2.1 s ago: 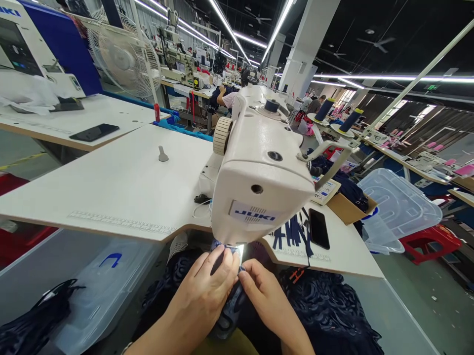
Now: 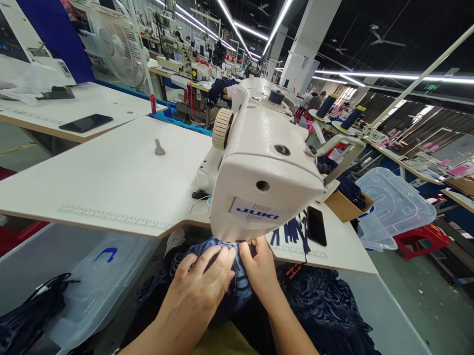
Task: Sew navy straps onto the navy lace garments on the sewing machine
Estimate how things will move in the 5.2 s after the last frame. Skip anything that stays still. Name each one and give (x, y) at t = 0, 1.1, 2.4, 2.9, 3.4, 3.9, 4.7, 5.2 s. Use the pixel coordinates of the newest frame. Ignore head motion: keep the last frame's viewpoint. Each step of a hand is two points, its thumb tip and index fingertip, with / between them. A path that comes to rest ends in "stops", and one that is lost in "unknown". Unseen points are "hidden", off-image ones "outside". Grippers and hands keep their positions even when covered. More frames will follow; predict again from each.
navy lace bra: (230, 281) (240, 280) (213, 273) (214, 268) (215, 267) (213, 265) (222, 319) (254, 324)
left hand: (230, 269)/(239, 253) (244, 296)/(238, 259) (205, 272)/(234, 259) (208, 274)/(233, 257) (208, 276)/(232, 257) (208, 275)/(227, 254) (224, 351)/(239, 299) (192, 315)/(164, 337)
right hand: (243, 242)/(244, 244) (283, 257)/(289, 273) (243, 246)/(235, 250) (242, 242)/(238, 255) (241, 243)/(237, 255) (242, 242)/(237, 253) (230, 340)/(235, 343) (371, 276)/(360, 279)

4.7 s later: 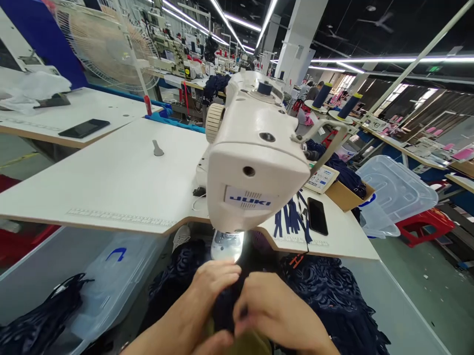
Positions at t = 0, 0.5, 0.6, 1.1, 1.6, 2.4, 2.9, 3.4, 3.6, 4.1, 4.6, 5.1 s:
navy lace bra: (226, 304) (256, 307) (273, 297) (278, 280) (222, 295) (226, 295) (234, 295) (230, 300) (223, 295) (229, 295) (235, 296) (237, 296)
left hand: (229, 331)/(241, 286) (198, 302)/(174, 323) (165, 297)/(144, 320) (29, 254)/(67, 262) (201, 259)/(204, 264) (209, 281)/(225, 270) (225, 280)/(230, 266) (225, 285)/(230, 284) (213, 271)/(215, 267) (232, 283)/(232, 283) (235, 288)/(230, 298) (234, 293)/(238, 295)
right hand: (234, 321)/(239, 324) (366, 257)/(356, 261) (374, 243)/(370, 249) (335, 237)/(336, 236) (239, 269)/(233, 267) (233, 269)/(224, 262) (245, 265)/(239, 269) (238, 287)/(232, 287) (242, 279)/(240, 286) (240, 279)/(233, 278) (236, 280)/(235, 278) (239, 277)/(233, 279)

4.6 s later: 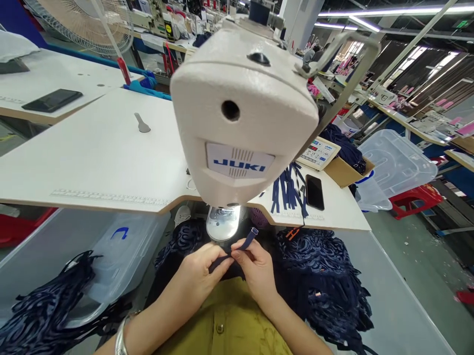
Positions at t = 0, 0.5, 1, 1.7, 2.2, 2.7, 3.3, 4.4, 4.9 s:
navy lace bra: (231, 266) (233, 267) (236, 266) (232, 261) (225, 257) (221, 242) (217, 233) (214, 230) (211, 230)
left hand: (231, 259)/(226, 268) (230, 264)/(234, 265) (229, 265)/(233, 268) (224, 263)/(229, 264) (212, 246)/(231, 231) (222, 239)/(232, 225) (222, 238)/(231, 219) (223, 238)/(232, 226) (226, 239)/(236, 227)
right hand: (232, 253)/(231, 251) (235, 250)/(229, 252) (236, 259)/(233, 262) (237, 259)/(233, 261) (231, 221)/(235, 212) (239, 205)/(237, 205) (237, 201)/(233, 202) (235, 198)/(227, 199) (237, 198)/(231, 196)

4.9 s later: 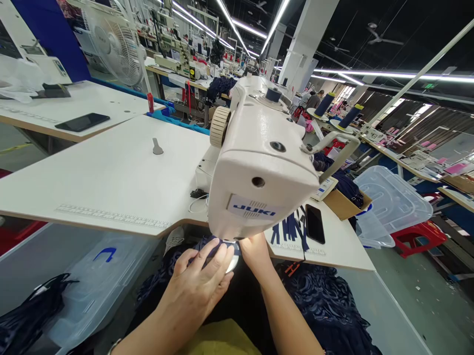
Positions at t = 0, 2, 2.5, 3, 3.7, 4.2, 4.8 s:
navy lace bra: (218, 264) (148, 285) stops
navy lace bra: hidden (275, 317) (213, 306) (214, 306) (241, 309) (229, 291) (229, 284)
left hand: (228, 274)/(238, 259) (253, 329)/(253, 348) (198, 277)/(207, 289) (205, 292)/(210, 289) (238, 281)/(229, 290) (218, 266)/(206, 238) (219, 274)/(233, 259)
right hand: (241, 227)/(235, 225) (317, 295)/(312, 303) (235, 306)/(236, 274) (227, 329)/(222, 321) (247, 305)/(243, 314) (241, 260)/(243, 268) (245, 251)/(237, 239)

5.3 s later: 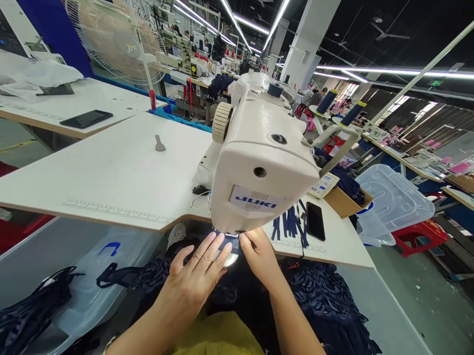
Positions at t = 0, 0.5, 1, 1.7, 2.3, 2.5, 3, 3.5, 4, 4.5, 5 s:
navy lace bra: (230, 271) (230, 271) (230, 272) (231, 273) (233, 285) (232, 284) (233, 283) (230, 276) (230, 277) (242, 292) (242, 278)
left hand: (223, 265)/(234, 248) (222, 265)/(232, 246) (225, 266)/(227, 244) (225, 266)/(230, 249) (202, 275)/(230, 264) (214, 272)/(240, 257) (203, 265)/(233, 247) (203, 265)/(229, 246) (204, 267)/(232, 248) (215, 276)/(233, 267) (237, 310)/(236, 252)
right hand: (243, 235)/(237, 241) (243, 234)/(238, 244) (242, 234)/(237, 243) (245, 262)/(242, 260) (231, 240)/(233, 247) (243, 238)/(242, 239) (246, 232)/(244, 234) (245, 236)/(246, 235) (250, 241)/(256, 229) (245, 247)/(249, 237) (282, 222)/(281, 222)

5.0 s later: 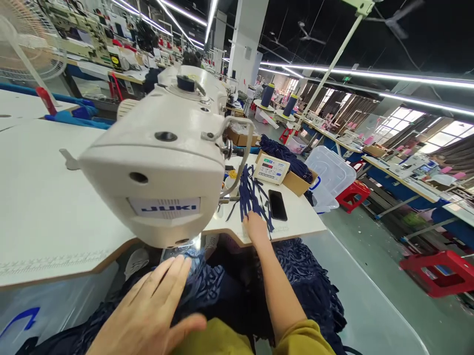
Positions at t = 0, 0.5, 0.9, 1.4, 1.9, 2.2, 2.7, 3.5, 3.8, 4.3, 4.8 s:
navy lace bra: (201, 291) (197, 298) (188, 302) (194, 288) (198, 285) (201, 284) (204, 278) stops
short navy strap: hidden (223, 238) (219, 231) (212, 237) (207, 243) hidden hidden hidden hidden hidden hidden
left hand: (201, 326)/(191, 266) (175, 291)/(193, 272) (168, 297)/(182, 275) (167, 299)/(195, 280) (166, 296)/(195, 277) (174, 292)/(200, 271) (180, 289)/(197, 262) (191, 279)/(194, 258) (189, 280)/(193, 259) (192, 276)/(194, 256) (193, 273)/(193, 255)
right hand: (247, 218)/(246, 218) (229, 223)/(227, 225) (204, 243)/(202, 237) (197, 246)/(200, 251) (196, 246)/(196, 248) (202, 240)/(203, 244) (198, 240)/(193, 247) (194, 235)/(185, 242) (195, 235)/(185, 243) (195, 234)/(183, 240) (194, 235)/(179, 230)

